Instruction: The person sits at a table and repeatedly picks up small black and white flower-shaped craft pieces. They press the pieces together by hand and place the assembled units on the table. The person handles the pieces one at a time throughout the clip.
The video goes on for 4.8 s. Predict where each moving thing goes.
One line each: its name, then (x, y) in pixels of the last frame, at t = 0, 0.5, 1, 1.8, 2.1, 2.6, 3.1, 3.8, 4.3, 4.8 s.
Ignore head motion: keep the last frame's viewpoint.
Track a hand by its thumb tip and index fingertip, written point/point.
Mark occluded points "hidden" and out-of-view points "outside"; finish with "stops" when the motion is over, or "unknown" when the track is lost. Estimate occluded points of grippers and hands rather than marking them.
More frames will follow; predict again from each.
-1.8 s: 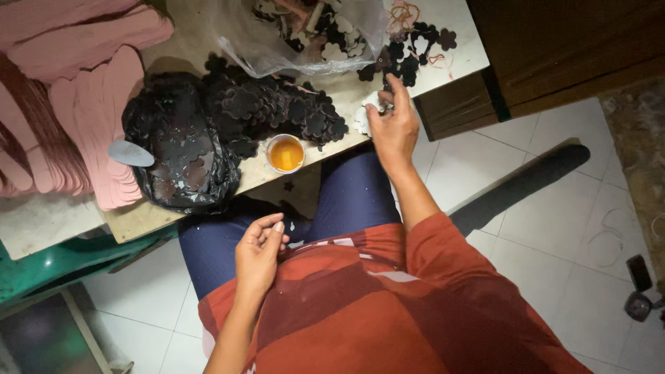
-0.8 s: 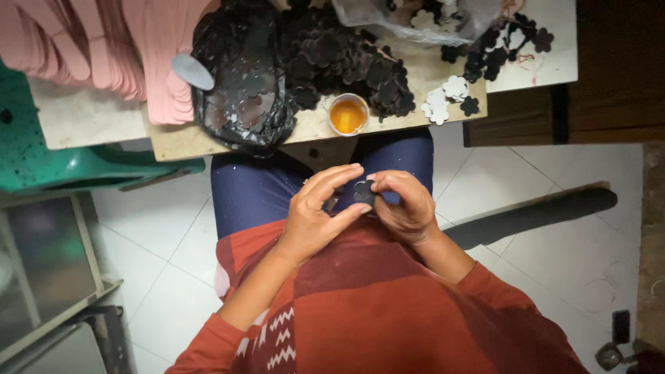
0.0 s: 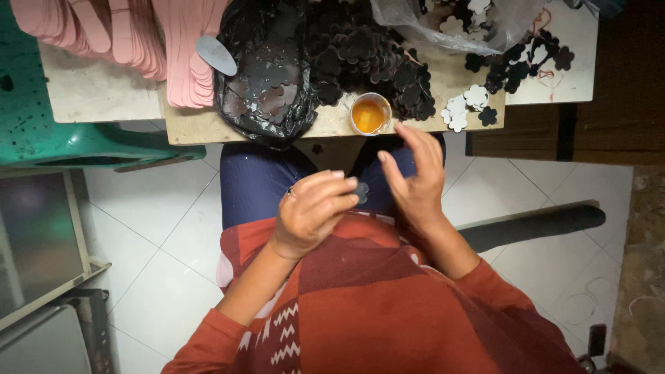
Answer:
black-and-white flower cutout: (359, 192) (337, 201) (316, 197) (339, 209) (345, 215) (345, 220) (345, 219) (343, 222) (350, 231) (364, 229)
left hand: (349, 203)/(350, 199) (336, 200)/(333, 196) (314, 196)/(317, 181) (328, 212)/(329, 179) (333, 221)/(330, 182) (332, 221)/(326, 186) (331, 221)/(325, 186) (326, 223)/(323, 186) (335, 229)/(335, 194) (351, 225)/(357, 197)
right hand: (383, 156)/(399, 129) (354, 157)/(370, 136) (356, 168)/(377, 159) (371, 235)/(365, 222) (360, 232)/(348, 222) (362, 237)/(349, 228) (365, 244)/(349, 236) (389, 225)/(382, 211) (361, 227)/(372, 183) (374, 226)/(387, 182)

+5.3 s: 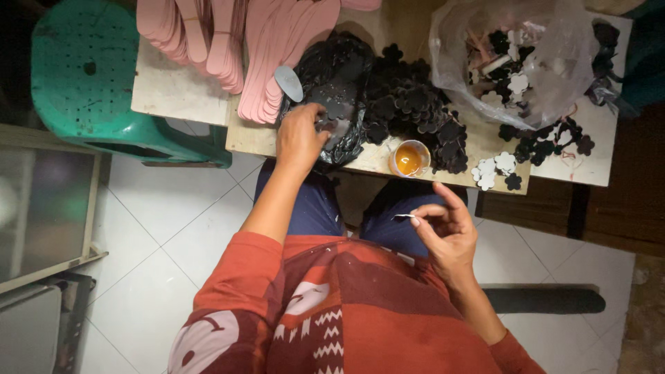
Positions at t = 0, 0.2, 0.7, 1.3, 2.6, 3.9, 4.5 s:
black-and-white flower cutout: (403, 217) (405, 217) (400, 214) (407, 227) (395, 236) (407, 247) (407, 249)
dark brown flower cutout: (324, 122) (324, 121) (319, 115) (315, 112) (381, 213) (405, 242) (405, 244)
left hand: (327, 130)/(323, 109) (320, 118)/(316, 111) (313, 110)/(315, 108) (320, 99)/(318, 91) (375, 199)/(385, 193) (392, 227)/(400, 215) (395, 229)/(401, 218)
right hand: (415, 221)/(437, 185) (417, 222)/(437, 186) (412, 219)/(429, 184) (419, 231)/(437, 199) (407, 241)/(419, 206) (424, 246)/(423, 213) (423, 247)/(423, 215)

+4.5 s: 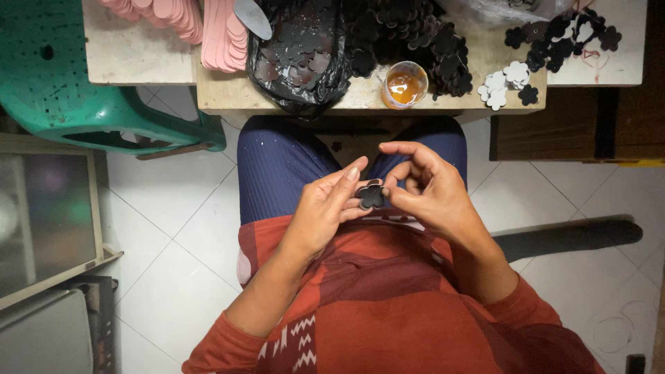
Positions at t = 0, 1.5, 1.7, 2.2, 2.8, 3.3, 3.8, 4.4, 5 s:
black-and-white flower cutout: (371, 195) (368, 182) (368, 181) (374, 165) (368, 160) (367, 145) (371, 149) (440, 69) (510, 60)
dark brown flower cutout: (368, 190) (366, 179) (366, 179) (373, 164) (368, 156) (370, 135) (377, 138) (453, 51) hidden
left hand: (350, 172)/(363, 161) (362, 176)/(355, 149) (362, 176)/(355, 149) (366, 172)/(351, 139) (363, 162)/(353, 129) (358, 135)/(353, 110) (369, 129)/(363, 105) (366, 128)/(367, 113) (344, 110)/(348, 129)
right hand: (388, 190)/(384, 150) (376, 186)/(381, 143) (376, 186)/(382, 143) (384, 166)/(389, 132) (376, 146)/(380, 114) (374, 144)/(385, 101) (389, 127)/(398, 90) (463, 39)/(492, 14) (518, 37)/(555, 7)

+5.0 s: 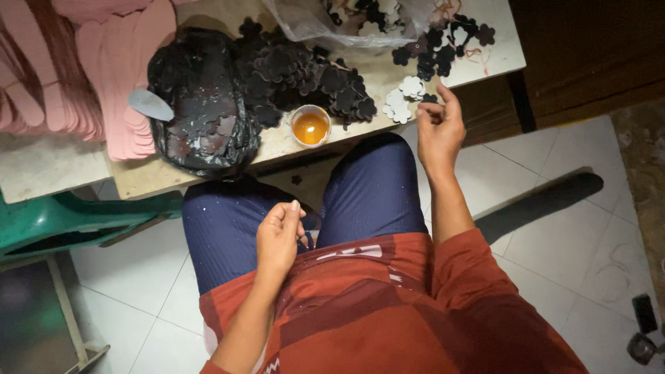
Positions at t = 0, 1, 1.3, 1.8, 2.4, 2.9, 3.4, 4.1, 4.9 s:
black-and-white flower cutout: (426, 109) (403, 104) stops
black-and-white flower cutout: hidden (325, 202) (303, 218) (262, 209) (252, 206) (252, 203) (261, 207) (272, 217) (285, 221)
left hand: (295, 205)/(304, 216) (314, 221)/(296, 192) (297, 224)/(297, 208) (256, 212)/(260, 200) (247, 206)/(248, 188) (246, 205)/(241, 183) (247, 211)/(239, 185) (255, 221)/(248, 196) (269, 223)/(262, 194)
right hand: (420, 108)/(440, 81) (340, 198)/(344, 192) (307, 214)/(309, 191) (274, 160)/(282, 132) (271, 153)/(285, 130) (278, 169)/(297, 151) (276, 221)/(259, 214) (277, 230)/(251, 219) (283, 222)/(270, 192)

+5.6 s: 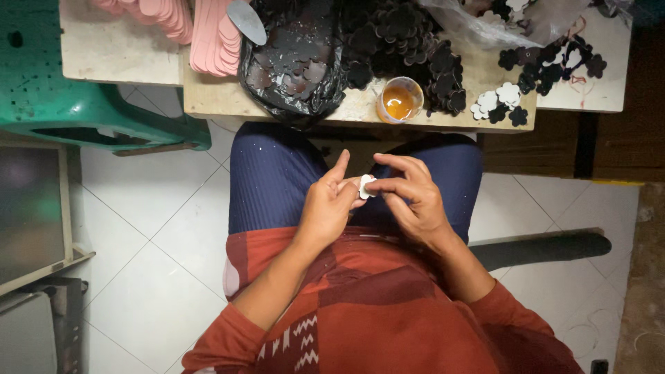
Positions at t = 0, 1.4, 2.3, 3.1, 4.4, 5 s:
black-and-white flower cutout: (367, 187) (367, 194) (384, 176) (367, 172) (370, 176) (368, 193)
dark brown flower cutout: hidden hidden (316, 65) (282, 66) (263, 74) (347, 196)
left hand: (356, 182)/(344, 153) (357, 191)/(347, 160) (320, 67)/(304, 61) (272, 63)/(264, 67) (272, 75)/(259, 89) (343, 191)/(344, 185)
right hand: (389, 194)/(372, 186) (382, 194)/(393, 177) (398, 180)/(417, 148) (380, 177)/(396, 142) (383, 182)/(400, 147) (380, 198)/(399, 162)

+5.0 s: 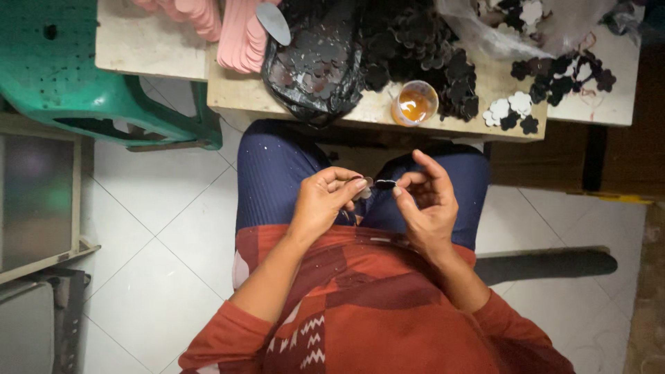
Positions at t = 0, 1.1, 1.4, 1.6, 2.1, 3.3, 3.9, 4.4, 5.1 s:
black-and-white flower cutout: (386, 184) (387, 209) (388, 213) (390, 214) (390, 214) (422, 169) (414, 169) (407, 170) (415, 173)
dark brown flower cutout: (364, 188) (378, 211) (380, 213) (385, 214) (386, 215) (421, 168) (414, 168) (407, 170) (415, 173)
left hand: (361, 182)/(361, 177) (368, 205)/(381, 192) (371, 192)/(384, 198) (375, 191)/(387, 199) (383, 195)/(391, 200) (415, 174)/(377, 119) (405, 175)/(371, 125) (398, 170)/(364, 126) (405, 183)/(380, 132)
right hand: (397, 190)/(417, 154) (407, 208)/(408, 168) (406, 211)/(405, 170) (407, 210)/(407, 171) (404, 209)/(405, 171) (428, 178)/(449, 137) (421, 176)/(440, 138) (438, 167)/(444, 135) (429, 172)/(438, 143)

